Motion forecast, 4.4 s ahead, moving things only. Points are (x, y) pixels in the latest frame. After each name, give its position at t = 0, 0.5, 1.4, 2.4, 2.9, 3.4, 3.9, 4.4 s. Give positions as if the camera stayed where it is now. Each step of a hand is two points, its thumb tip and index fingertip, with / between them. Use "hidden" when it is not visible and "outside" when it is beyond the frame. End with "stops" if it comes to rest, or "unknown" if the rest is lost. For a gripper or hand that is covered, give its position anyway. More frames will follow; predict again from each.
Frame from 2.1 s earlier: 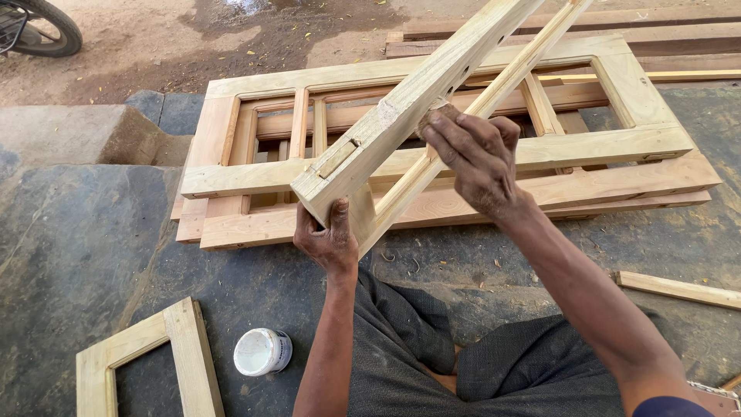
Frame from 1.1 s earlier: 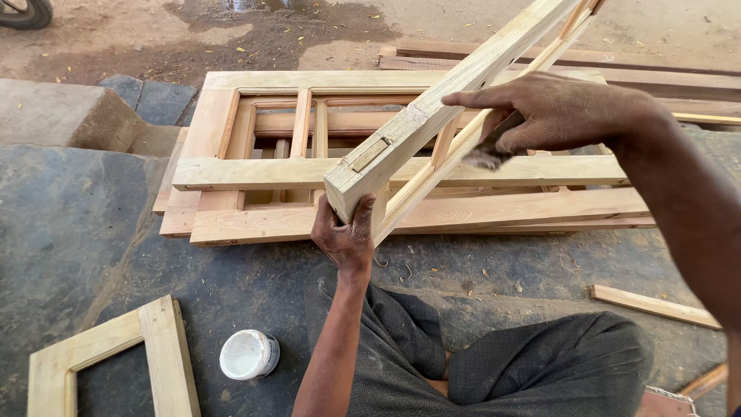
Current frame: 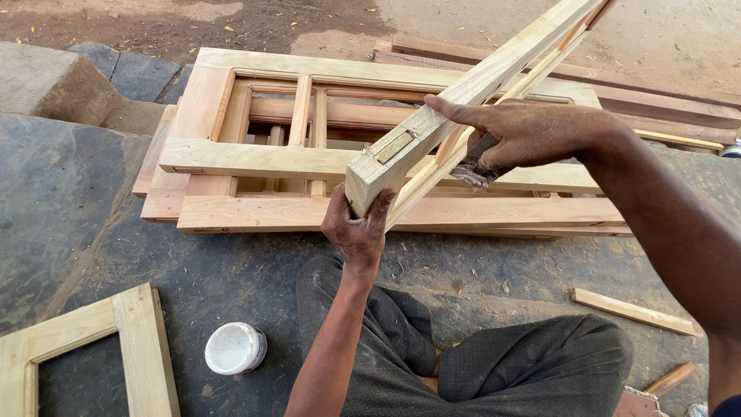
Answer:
long narrow wooden window frame with two crossbars: (498, 87) (497, 87) (523, 99) (393, 116) (435, 137) (505, 176) (569, 199) (537, 162)
flat metal putty scraper: (478, 162) (478, 177) (541, 282) (520, 208) (494, 215) (640, 357) (650, 365) (613, 291)
left hand: (393, 192)/(368, 183) (392, 193)/(366, 184) (372, 197)/(343, 178) (57, 201)/(59, 186) (167, 238)/(188, 251) (373, 332)/(385, 323) (512, 303)/(511, 306) (474, 177)/(472, 162)
right hand: (485, 169)/(436, 97) (485, 187)/(432, 116) (552, 285)/(544, 270) (532, 213)/(514, 198) (502, 223)/(487, 208) (648, 369)/(629, 341) (652, 373)/(644, 358) (615, 302)/(606, 296)

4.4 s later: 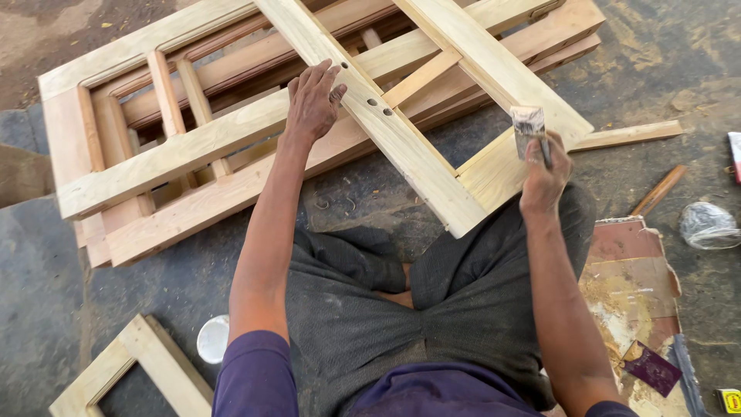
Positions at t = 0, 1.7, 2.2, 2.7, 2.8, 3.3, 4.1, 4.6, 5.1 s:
long narrow wooden window frame with two crossbars: (388, 35) (351, 46) (334, 37) (283, 29) (294, 18) (283, 29) (367, 57) (364, 49) (352, 58)
flat metal putty scraper: (529, 132) hidden hidden (486, 50) (474, 87) (442, 101) (426, 131) (429, 126) (437, 127)
left hand: (343, 88)/(335, 71) (338, 108)/(332, 118) (316, 107)/(317, 116) (359, 103)/(346, 88) (400, 101)/(386, 82) (382, 105)/(368, 74) (353, 135)/(338, 115) (346, 132)/(332, 112) (351, 136)/(332, 111)

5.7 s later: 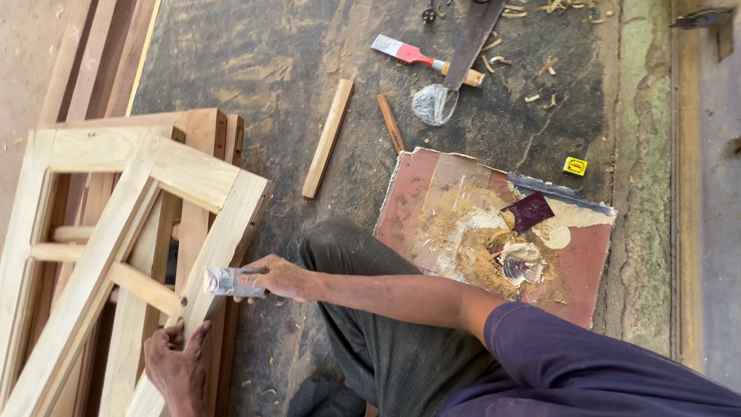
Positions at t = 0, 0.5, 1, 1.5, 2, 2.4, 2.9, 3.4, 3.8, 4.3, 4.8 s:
long narrow wooden window frame with two crossbars: (116, 342) (84, 367) (88, 369) (91, 369) (105, 342) (106, 351) (125, 340) (129, 306) (107, 338) (112, 332) (104, 333)
flat metal putty scraper: (235, 281) (236, 254) (231, 255) (234, 257) (238, 261) (236, 268) (238, 265) (243, 248) stops
left hand: (207, 328)/(182, 336) (178, 298)/(175, 298) (187, 294)/(184, 290) (196, 291)/(191, 292) (157, 349)/(124, 351) (161, 415)/outside (171, 385)/(124, 416) (173, 317)/(139, 343) outside outside outside
right hand: (242, 281)/(230, 282) (242, 247)/(232, 255) (236, 248)/(227, 254) (238, 252)/(230, 257) (240, 259)/(234, 258) (236, 268)/(228, 264) (238, 265)/(232, 260) (245, 249)/(238, 244) stops

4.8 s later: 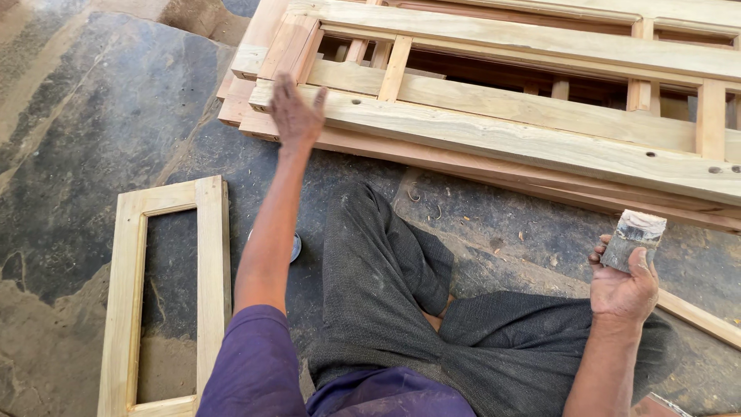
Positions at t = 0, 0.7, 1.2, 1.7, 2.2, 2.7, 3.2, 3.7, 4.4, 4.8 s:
long narrow wooden window frame with two crossbars: (550, 93) (563, 99) (590, 118) (643, 108) (651, 110) (658, 112) (666, 114) (659, 113) (694, 107) (669, 98)
flat metal putty scraper: (633, 241) (649, 252) (654, 252) (643, 243) (646, 243) (649, 245) (651, 246) (645, 240) (601, 201) (552, 178)
left hand: (327, 90)/(287, 72) (305, 77)/(261, 67) (325, 103)/(278, 95) (388, 139)/(359, 127) (384, 145)/(369, 134) (378, 146)/(369, 142) (393, 116)/(369, 103) (400, 123)/(371, 101) (428, 78)/(395, 68) (415, 89)/(389, 78)
right hand: (640, 248)/(637, 231) (660, 261)/(649, 242) (660, 259)/(649, 245) (654, 247)/(646, 233) (655, 248)/(649, 234) (661, 252)/(651, 236) (663, 253)/(651, 239) (656, 246)/(644, 234) (610, 211)/(603, 195) (546, 186)/(560, 168)

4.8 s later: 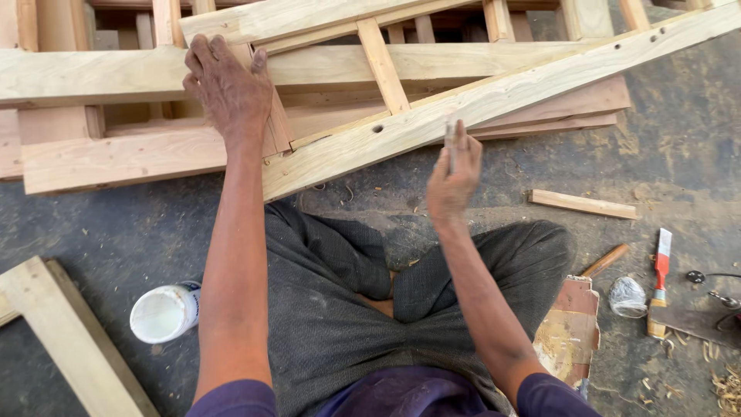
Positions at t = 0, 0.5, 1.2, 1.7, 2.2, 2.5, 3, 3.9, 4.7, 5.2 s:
long narrow wooden window frame with two crossbars: (509, 35) (493, 40) (500, 34) (505, 35) (513, 36) (527, 32) (496, 36) (492, 29) (479, 27) (481, 20)
flat metal putty scraper: (453, 141) (413, 153) (449, 124) (477, 158) (481, 141) (490, 160) (454, 151) (364, 130) (255, 85) (267, 108)
left hand: (265, 54)/(218, 40) (260, 61)/(218, 45) (264, 58)/(223, 44) (266, 58)/(230, 45) (268, 58)/(233, 49) (275, 53)/(238, 44) (266, 60)/(231, 49) (242, 108)/(204, 98) (227, 122)/(212, 122) (217, 124)/(210, 120)
right hand: (449, 150)/(458, 129) (404, 179)/(403, 151) (441, 135)/(452, 114) (475, 168)/(488, 143) (492, 139)/(492, 133) (498, 158)/(502, 151) (483, 111)/(477, 111) (365, 132)/(353, 118) (299, 81)/(260, 81) (278, 115)/(262, 134)

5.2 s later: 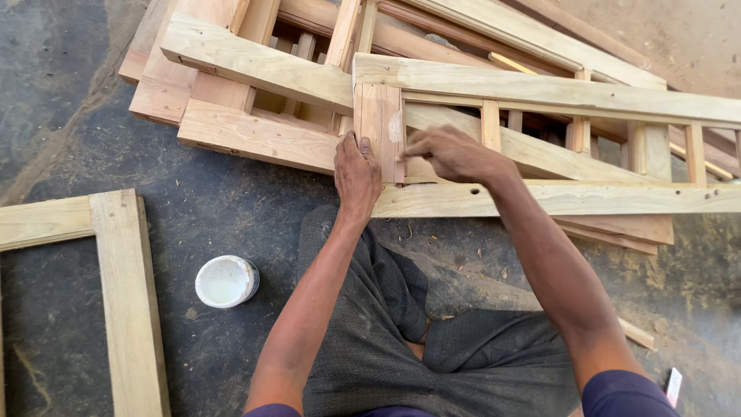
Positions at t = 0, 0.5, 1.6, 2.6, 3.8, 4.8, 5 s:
long narrow wooden window frame with two crossbars: (591, 141) (583, 148) (603, 142) (596, 161) (624, 156) stops
flat metal putty scraper: (415, 141) (404, 117) (527, 186) (558, 276) (554, 271) (552, 257) (556, 255)
left hand: (366, 138)/(352, 132) (368, 140)/(352, 133) (364, 130)/(359, 123) (430, 216)/(430, 189) (446, 226)/(442, 191) (460, 241)/(458, 208) (438, 271)/(435, 248)
right hand: (421, 150)/(397, 159) (434, 131)/(403, 124) (530, 200)/(524, 174) (572, 285)/(566, 267) (565, 276)/(564, 259) (562, 265)/(559, 252) (567, 261)/(563, 246)

